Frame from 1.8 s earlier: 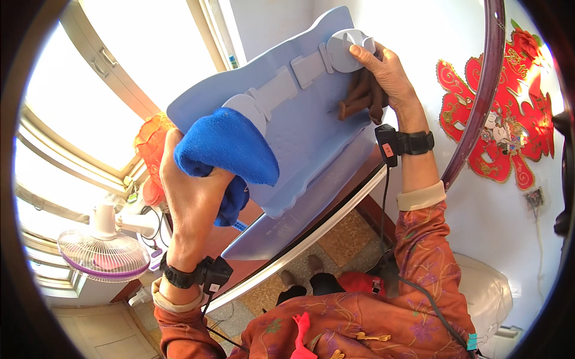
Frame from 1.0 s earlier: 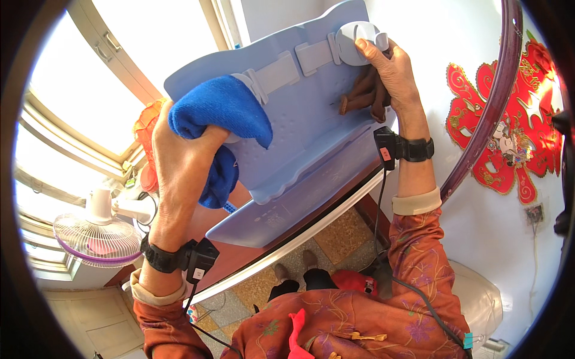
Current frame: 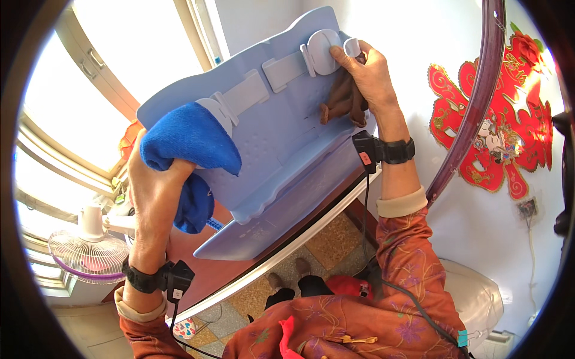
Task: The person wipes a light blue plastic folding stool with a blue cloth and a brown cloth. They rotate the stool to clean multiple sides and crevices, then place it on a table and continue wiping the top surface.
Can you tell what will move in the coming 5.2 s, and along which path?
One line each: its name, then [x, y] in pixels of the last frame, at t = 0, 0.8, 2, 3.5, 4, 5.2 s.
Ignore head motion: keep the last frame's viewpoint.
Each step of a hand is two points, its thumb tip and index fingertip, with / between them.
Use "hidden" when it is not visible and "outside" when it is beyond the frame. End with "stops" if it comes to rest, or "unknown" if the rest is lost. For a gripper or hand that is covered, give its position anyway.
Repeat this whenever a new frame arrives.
light blue plastic folding stand: [270, 135] [272, 134] [259, 137] [295, 164] [332, 184] [338, 185]
blue cloth: [190, 151] [190, 152] [184, 147] [230, 249] [278, 269] [306, 268]
brown cloth: [345, 101] [352, 100] [319, 111] [373, 101] hidden hidden
left hand: [190, 152]/[179, 138] [191, 153]/[179, 136] [187, 152]/[178, 139] [231, 261]/[243, 229] [278, 269]/[280, 226] [288, 259]/[294, 237]
right hand: [329, 51]/[337, 51] [331, 51]/[339, 51] [284, 70]/[336, 19] [366, 49]/[361, 53] [395, 55]/[374, 63] [374, 82]/[376, 74]

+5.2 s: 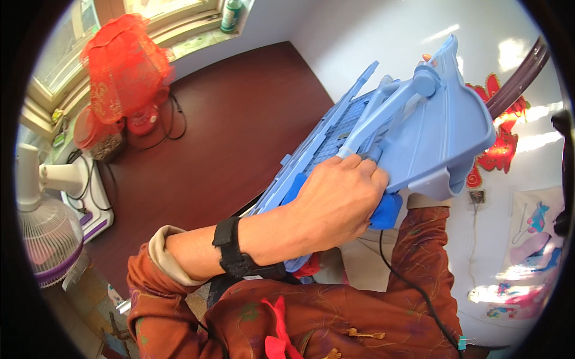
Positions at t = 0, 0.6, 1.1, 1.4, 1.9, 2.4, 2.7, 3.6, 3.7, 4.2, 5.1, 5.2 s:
light blue plastic folding stand: [386, 139] [360, 94] [321, 91] [313, 116] outside outside outside [199, 326] [196, 324] [189, 326] [184, 329] [184, 329]
blue cloth: [385, 211] [334, 156] [278, 162] [242, 257] outside outside outside [214, 342] [213, 339] [205, 339] stops
brown cloth: hidden [403, 87] [396, 84] [421, 87] [371, 280] outside outside [207, 315] [204, 316] [195, 317] [163, 315] [163, 318]
left hand: [354, 204]/[372, 180] [327, 154]/[330, 147] [265, 152]/[277, 138] [225, 252]/[233, 229] outside outside outside [205, 343]/[207, 340] [205, 340]/[204, 338] [199, 340]/[201, 339] stops
right hand: [420, 69]/[412, 62] [398, 61]/[394, 56] [386, 53]/[382, 53] [417, 71]/[401, 52] [336, 305]/[324, 228] [161, 358]/[155, 349] [169, 352]/[163, 346] [193, 311]/[194, 306] [191, 311]/[192, 307] [183, 314]/[184, 310] [166, 322]/[157, 310] [172, 326]/[156, 314]

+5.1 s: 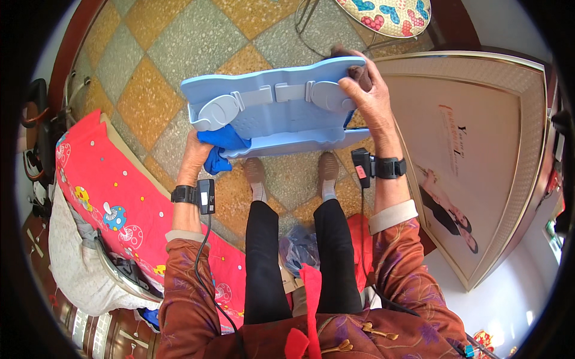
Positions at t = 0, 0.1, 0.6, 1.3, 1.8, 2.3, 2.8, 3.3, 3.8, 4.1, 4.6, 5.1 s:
light blue plastic folding stand: [279, 109] [276, 108] [279, 108] [280, 109] [278, 115] [279, 116] [280, 117] [279, 120] [275, 124] [273, 135] [278, 160] [279, 163]
blue cloth: [222, 144] [222, 143] [221, 130] [233, 133] [223, 149] [223, 150] [222, 150] [217, 156] [213, 160] [213, 167] [219, 191] [225, 193]
brown cloth: [357, 74] [353, 71] [359, 72] [360, 71] [362, 79] [363, 87] [396, 107] [370, 119] [366, 121] [370, 134] [363, 171] [369, 174]
left hand: [219, 134]/[218, 124] [219, 133]/[217, 124] [217, 121]/[203, 107] [229, 127]/[209, 111] [217, 134]/[211, 123] [217, 133]/[212, 123] [213, 135]/[209, 124] [205, 142]/[196, 129] [201, 147]/[188, 133] [196, 154]/[188, 144] [199, 178]/[197, 172] [204, 183]/[199, 174]
right hand: [343, 77]/[358, 53] [326, 91]/[352, 50] [327, 94]/[361, 56] [314, 93]/[376, 58] [317, 101]/[376, 66] [326, 109]/[370, 71] [394, 105]/[401, 103] [342, 130]/[369, 87] [335, 131]/[350, 98] [340, 147]/[352, 113] [333, 171]/[355, 143] [342, 177]/[360, 147]

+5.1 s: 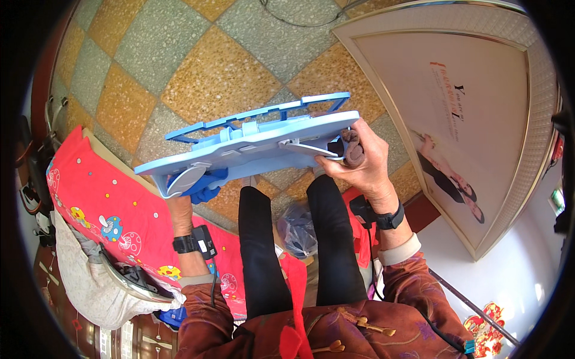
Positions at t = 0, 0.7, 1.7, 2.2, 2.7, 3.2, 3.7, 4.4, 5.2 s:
light blue plastic folding stand: [252, 148] [246, 140] [238, 149] [238, 156] [238, 175] [247, 197] [244, 187] [231, 147] [227, 141]
blue cloth: [207, 186] [193, 177] [181, 190] [187, 200] [188, 226] [202, 253] [190, 237] [167, 178] [170, 186]
brown cloth: [352, 150] [364, 137] [357, 149] [355, 158] [340, 195] [332, 200] [339, 188] [355, 153] [345, 140]
left hand: [183, 179]/[178, 171] [202, 173]/[164, 141] [189, 181]/[167, 169] [171, 188]/[163, 172] [176, 210]/[171, 199] [190, 234]/[182, 220] [202, 240]/[181, 205] [169, 173]/[156, 156] [167, 173]/[159, 156]
right hand: [321, 156]/[337, 119] [329, 140]/[354, 109] [322, 155]/[341, 124] [320, 162]/[340, 127] [316, 198]/[332, 173] [317, 233]/[336, 197] [325, 212]/[342, 183] [319, 156]/[341, 124] [302, 152]/[330, 115]

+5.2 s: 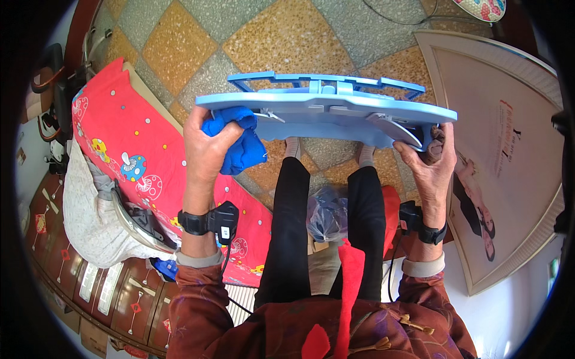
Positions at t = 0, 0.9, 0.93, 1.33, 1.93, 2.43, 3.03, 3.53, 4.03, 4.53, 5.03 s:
light blue plastic folding stand: [325, 108] [331, 115] [332, 115] [328, 111] [348, 108] [403, 120] [408, 126] [397, 129] [396, 142] [351, 181] [342, 187]
blue cloth: [237, 137] [197, 151] [197, 150] [175, 148] [246, 78] [307, 90] [316, 103] [307, 112] [296, 131] [271, 219] [269, 237]
brown cloth: [434, 146] [441, 160] [441, 159] [437, 158] [430, 140] [426, 146] [426, 151] [470, 165] [465, 182] [455, 169] [398, 138]
left hand: [239, 122]/[232, 101] [182, 132]/[180, 116] [182, 130]/[180, 113] [150, 128]/[146, 119] [348, 93]/[352, 83] [403, 126]/[402, 102] [409, 130]/[401, 112] [393, 126]/[384, 117] [372, 146]/[366, 131] [317, 230]/[335, 219] [316, 247]/[326, 239]
right hand: [393, 143]/[425, 118] [409, 153]/[433, 129] [409, 153]/[433, 129] [405, 150]/[430, 129] [399, 133]/[431, 111] [401, 132]/[437, 118] [408, 140]/[440, 122] [451, 159]/[478, 147] [445, 188]/[476, 167] [449, 179]/[459, 155] [395, 151]/[389, 124]

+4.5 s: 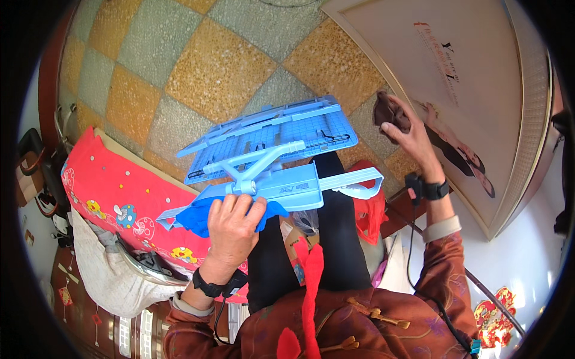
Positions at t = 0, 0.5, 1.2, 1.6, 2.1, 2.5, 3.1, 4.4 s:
light blue plastic folding stand: [265, 163] [267, 173] [259, 172] [257, 169] [257, 164] [259, 170] [250, 172] [252, 173]
blue cloth: [203, 215] [218, 233] [223, 230] [225, 232] [216, 224] [222, 229] [222, 218] [191, 220]
brown cloth: [388, 114] [309, 109] [304, 132] [300, 110] [298, 103] [302, 114] [264, 167] [273, 142]
left hand: [251, 216]/[260, 202] [265, 234]/[270, 224] [272, 237]/[272, 231] [271, 239]/[270, 233] [268, 232]/[268, 224] [272, 237]/[272, 232] [268, 233]/[267, 226] [233, 230]/[233, 219]
right hand: [383, 126]/[389, 99] [314, 122]/[294, 100] [309, 140]/[300, 129] [309, 116]/[297, 115] [305, 108]/[289, 105] [311, 127]/[301, 118] [276, 174]/[268, 172] [270, 166]/[272, 150]

